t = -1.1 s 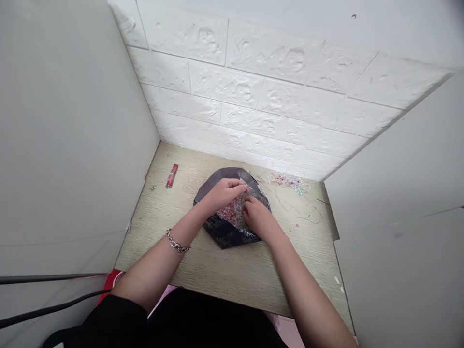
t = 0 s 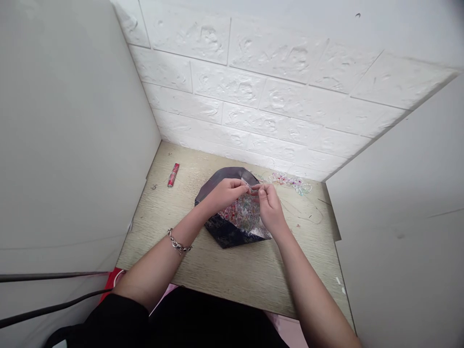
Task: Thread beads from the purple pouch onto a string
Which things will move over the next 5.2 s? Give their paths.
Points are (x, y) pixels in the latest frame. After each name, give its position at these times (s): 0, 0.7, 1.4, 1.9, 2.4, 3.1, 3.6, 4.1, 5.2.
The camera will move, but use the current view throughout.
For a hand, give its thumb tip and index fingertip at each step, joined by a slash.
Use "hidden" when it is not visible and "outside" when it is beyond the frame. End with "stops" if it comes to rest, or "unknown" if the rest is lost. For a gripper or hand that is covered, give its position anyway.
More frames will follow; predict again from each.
left hand: (249, 188)/(249, 196) (249, 187)/(250, 195) (253, 192)/(252, 200) (254, 192)/(252, 200) (252, 193)/(250, 200) (254, 195)/(252, 199) (256, 192)/(257, 200) (257, 190)/(258, 197) (257, 191)/(261, 194)
right hand: (259, 191)/(255, 192) (266, 188)/(262, 190) (267, 189)/(264, 189) (264, 188)/(261, 189) stops

